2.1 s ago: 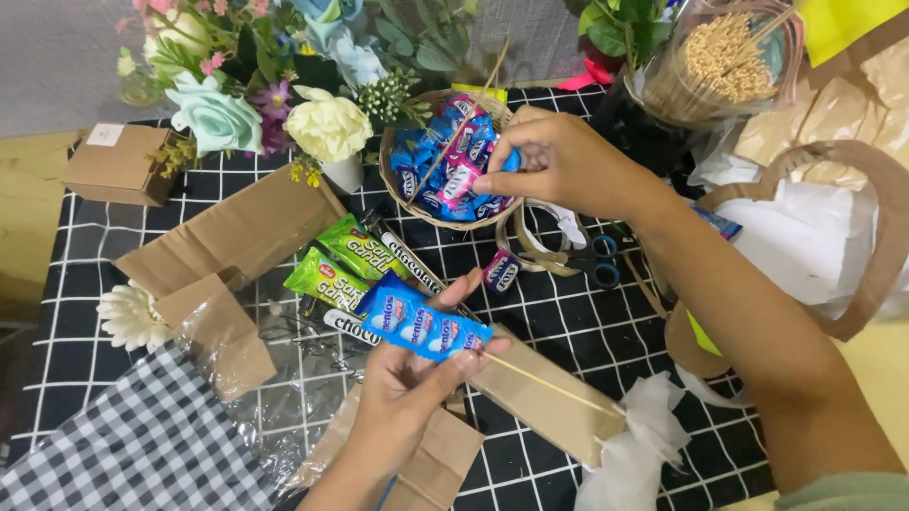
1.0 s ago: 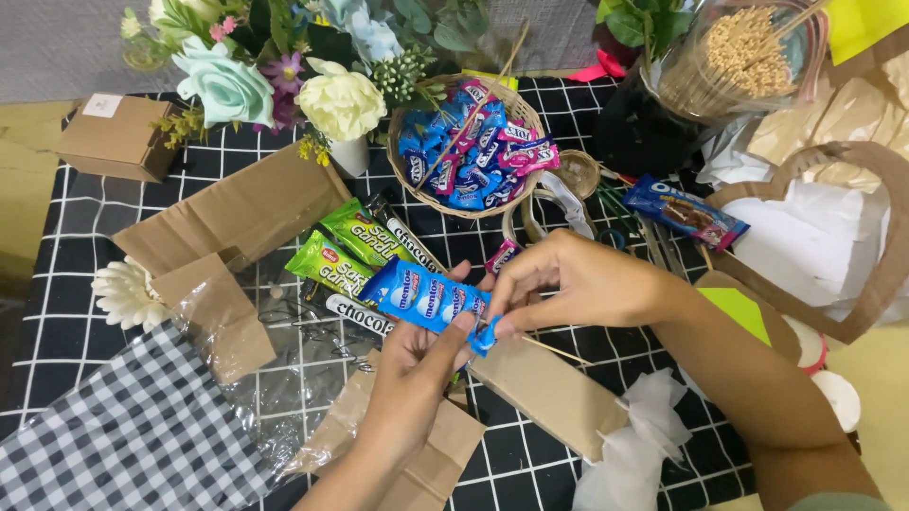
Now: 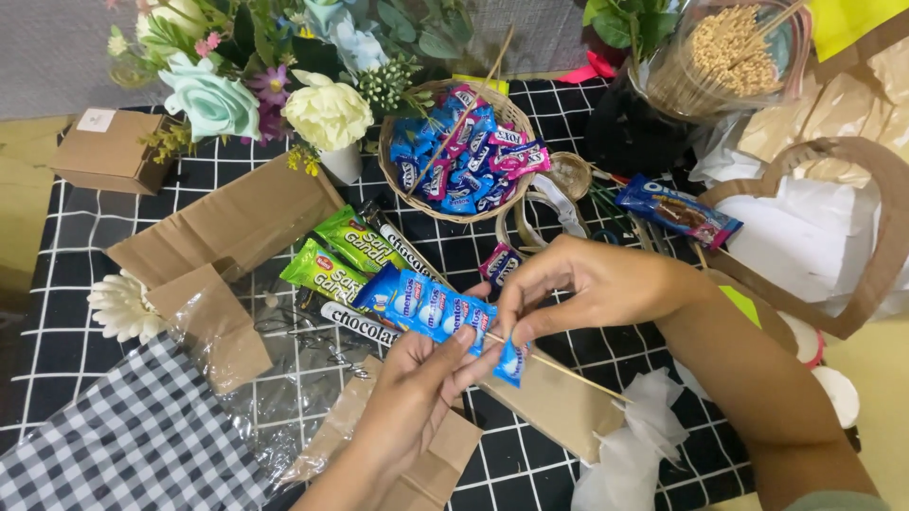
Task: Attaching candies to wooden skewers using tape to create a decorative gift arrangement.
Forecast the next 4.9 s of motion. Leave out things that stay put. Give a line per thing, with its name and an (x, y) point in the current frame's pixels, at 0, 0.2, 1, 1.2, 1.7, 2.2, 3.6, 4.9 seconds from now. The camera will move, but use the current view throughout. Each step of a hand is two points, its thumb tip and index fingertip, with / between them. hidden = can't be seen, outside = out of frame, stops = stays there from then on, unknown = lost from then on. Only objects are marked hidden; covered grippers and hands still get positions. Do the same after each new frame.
skewer with row of blue Mentos candies: (438, 311) (434, 307) (429, 318) (436, 330) (443, 321) (407, 304) (468, 303) (500, 321)
single blue Mentos candy: (510, 361) (495, 352) (472, 334) (477, 337) (495, 335) (470, 323) hidden hidden
blue Oreo packet on a skewer: (677, 212) (677, 212) (677, 212) (677, 212) (677, 212) (677, 212) (666, 205) (642, 201)
left hand: (471, 331)/(487, 291) (469, 326)/(484, 286) (494, 350)/(479, 296) (494, 347)/(471, 284) (498, 347)/(506, 326) (473, 333)/(472, 314) (518, 332)/(495, 304) (655, 179)/(629, 163)
right hand: (517, 341)/(501, 341) (503, 337)/(490, 337) (489, 331)/(492, 322) (497, 325)/(488, 299) (535, 377)/(551, 401) (600, 293)/(569, 267) (814, 158)/(833, 158) (737, 256)/(718, 245)

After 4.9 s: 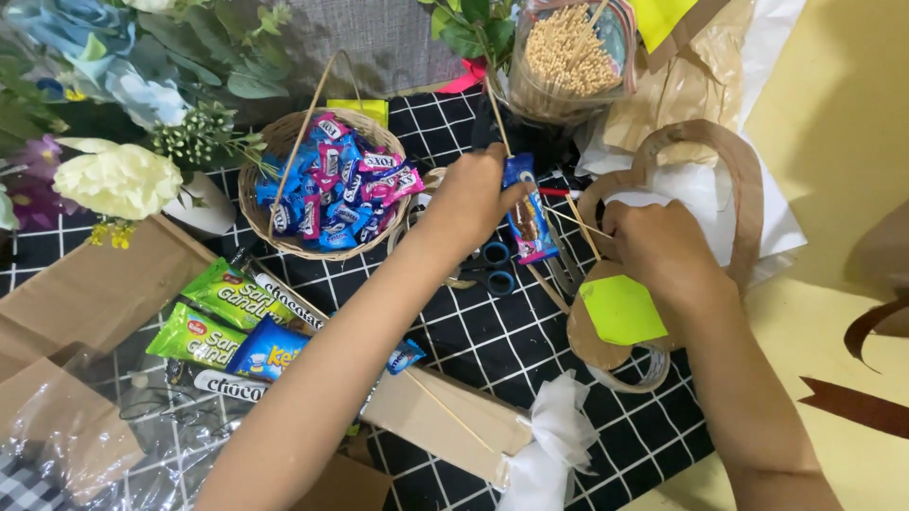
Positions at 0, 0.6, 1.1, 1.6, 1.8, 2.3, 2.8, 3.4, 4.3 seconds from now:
skewer with row of blue Mentos candies: (405, 355) (366, 328) (349, 319) stops
blue Oreo packet on a skewer: (527, 210) (504, 215) stops
bare wooden skewer: (585, 226) (646, 227) (560, 312) (506, 338) (487, 348) stops
black and blue scissors: (486, 267) (486, 267) (486, 267) (486, 267) (486, 267) (487, 277) (490, 288) (519, 291) (551, 257)
clear tape roll with white core: (443, 241) (443, 241) (443, 241) (443, 241) (443, 241) (443, 241) (455, 235) (456, 267) (489, 258)
left hand: (533, 187)/(508, 174) (459, 431)/(443, 403) (414, 356)/(433, 330) (432, 277)/(453, 251) (432, 296)/(441, 247) (436, 296)/(407, 281) (439, 274)/(436, 280) (420, 304)/(422, 313) (407, 317)/(388, 319)
right hand: (631, 248)/(614, 239) (659, 246)/(657, 233) (604, 258)/(590, 289) (511, 360)/(521, 357) (467, 376)/(464, 331) (480, 300)/(477, 257) (479, 308)/(471, 279) (495, 304)/(500, 296) (547, 275)/(529, 257)

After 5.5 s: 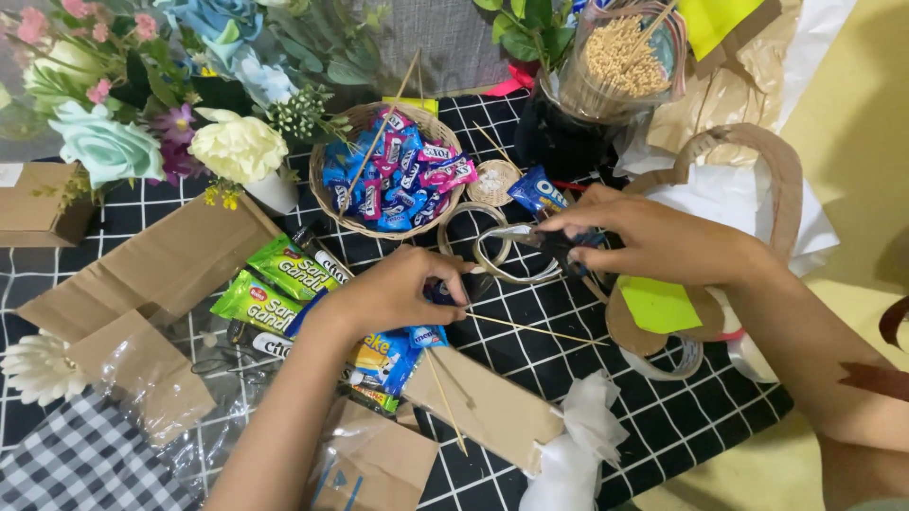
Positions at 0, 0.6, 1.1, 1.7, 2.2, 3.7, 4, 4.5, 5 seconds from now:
bare wooden skewer: (534, 329) (534, 329) (534, 329) (534, 329) (534, 329) (528, 292) (533, 334) (501, 303) (497, 334)
black and blue scissors: (551, 243) hidden hidden hidden hidden (521, 233) stops
clear tape roll with white core: (520, 254) (500, 256) (502, 260) (499, 260) (500, 258) (518, 231) stops
piece of clear tape: (477, 278) (472, 281) (465, 283) (464, 288) (464, 284) (410, 322) (436, 338) hidden hidden
left hand: (463, 316)/(464, 314) (464, 323)/(464, 327) (461, 323)/(466, 319) (458, 320)/(460, 322) (454, 311)/(461, 315) (376, 329)/(427, 298) (396, 325)/(467, 330) (476, 367)/(525, 321) (508, 401)/(505, 274)
right hand: (575, 255)/(536, 229) (547, 267)/(539, 274) (519, 276)/(515, 282) (523, 277)/(522, 279) (533, 264)/(534, 269) (541, 310)/(538, 315) (560, 319)/(534, 315) (534, 335)/(480, 359) (539, 379)/(459, 398)

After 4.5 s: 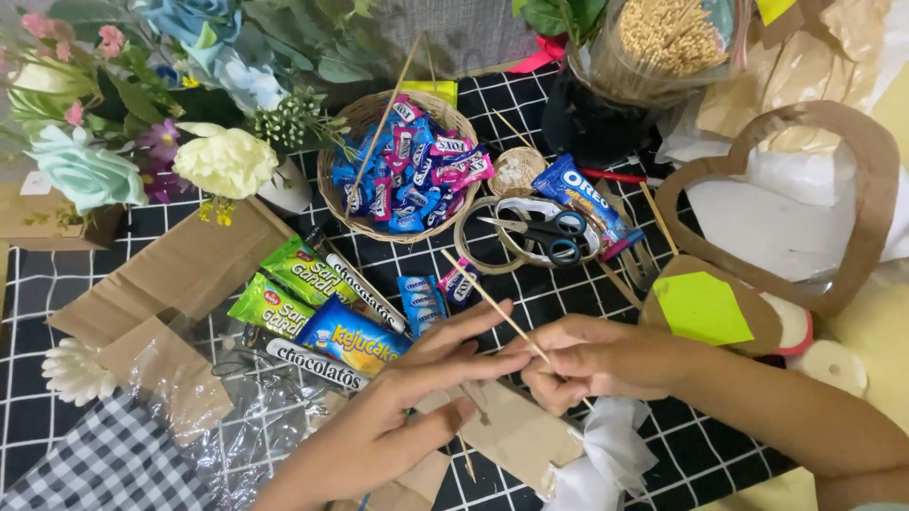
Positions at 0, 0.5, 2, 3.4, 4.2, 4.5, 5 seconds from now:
bare wooden skewer: (511, 322) (508, 357) (509, 412) (527, 312) (530, 397) (516, 408) (505, 392)
left hand: (475, 403)/(530, 355) (507, 446)/(509, 302) (499, 430)/(489, 310) (435, 400)/(441, 366) (448, 421)/(443, 374) (454, 428)/(463, 379) (456, 417)/(476, 381)
right hand: (545, 364)/(489, 379) (548, 417)/(466, 419) (506, 407)/(503, 409) (546, 343)/(498, 357) (560, 387)/(504, 360) (552, 389)/(499, 364) (551, 377)/(504, 354)

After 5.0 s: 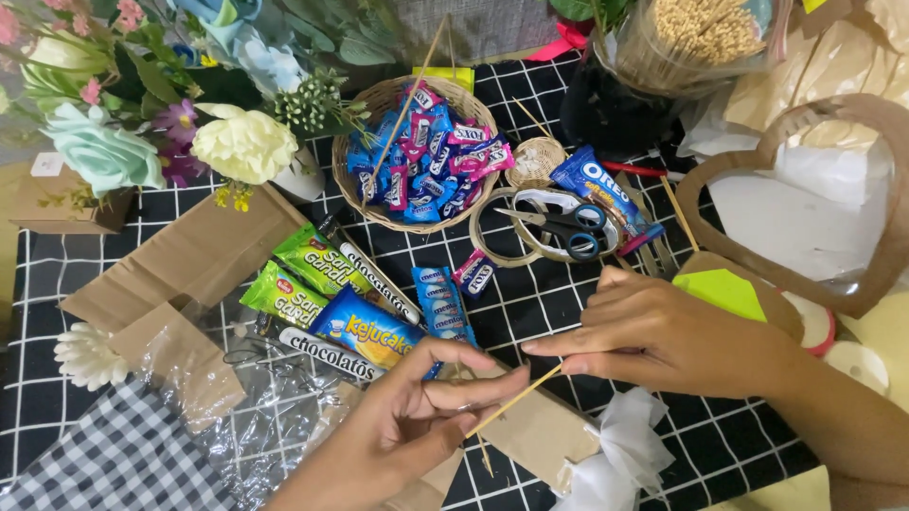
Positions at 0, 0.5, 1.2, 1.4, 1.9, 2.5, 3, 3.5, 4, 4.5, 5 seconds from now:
bare wooden skewer: (531, 387) (531, 388) (531, 400) (530, 399) (530, 400) (537, 413) (534, 410) (541, 414) (558, 404) (553, 441) (532, 445)
piece of clear tape: (523, 363) (522, 362) (526, 370) (526, 370) (525, 376) (531, 387) (530, 384) (534, 392) (536, 390) (541, 405) (541, 421)
left hand: (479, 411)/(498, 375) (477, 420)/(498, 378) (484, 445)/(512, 395) (481, 443)/(510, 392) (472, 445)/(503, 389) (482, 453)/(515, 399) (484, 469)/(519, 388) (482, 488)/(520, 393) (477, 465)/(511, 388) (480, 461)/(525, 381) (488, 460)/(528, 391)
right hand: (574, 372)/(525, 348) (573, 369)/(524, 351) (572, 375)/(526, 357) (572, 374)/(526, 355) (569, 378)/(525, 364) (569, 390)/(528, 378) (572, 382)/(529, 371) (581, 384)/(536, 376) (589, 380)/(541, 368) (583, 418)/(546, 406) (567, 429)/(551, 426)

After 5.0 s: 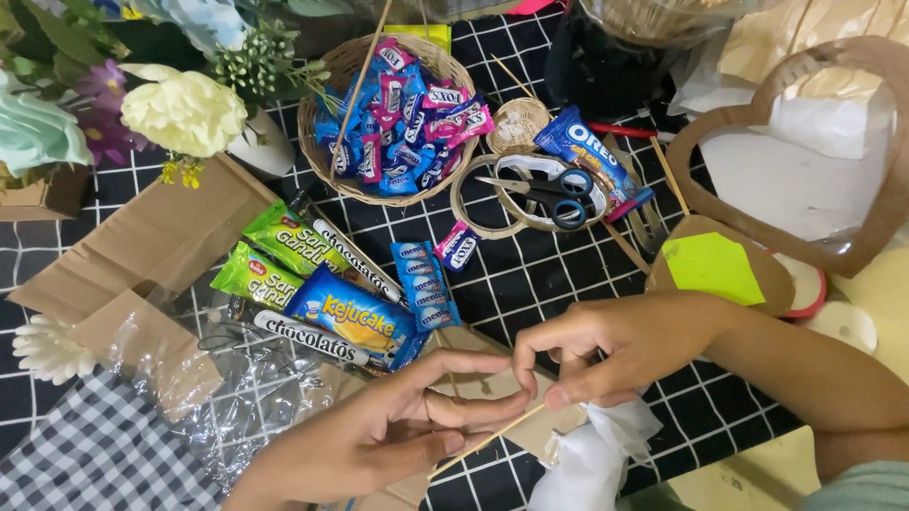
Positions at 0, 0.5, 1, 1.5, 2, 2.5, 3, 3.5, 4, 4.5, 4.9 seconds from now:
bare wooden skewer: (518, 422) (516, 420) (513, 424) (513, 424) (517, 426) (536, 435) (518, 431) (515, 428) (511, 404) (509, 392) (502, 407)
piece of clear tape: (527, 397) (524, 399) (525, 411) (515, 415) (495, 416) (504, 408) (503, 418) (502, 423) (489, 409) (483, 398) (483, 405)
left hand: (471, 440)/(512, 367) (465, 441)/(515, 370) (459, 444)/(509, 367) (458, 449)/(510, 366) (447, 442)/(493, 351) (436, 437)/(484, 350) (452, 438)/(497, 358) (454, 444)/(502, 359) (445, 433)/(490, 352) (433, 426)/(465, 359) (447, 444)/(479, 371)
right hand: (554, 404)/(538, 400) (551, 405)/(530, 417) (550, 406)/(536, 428) (556, 401)/(520, 427) (560, 395)/(505, 410) (582, 396)/(512, 398) (561, 399)/(502, 414) (562, 406)/(504, 419) (563, 387)/(505, 396) (566, 366)/(509, 380) (572, 374)/(515, 386)

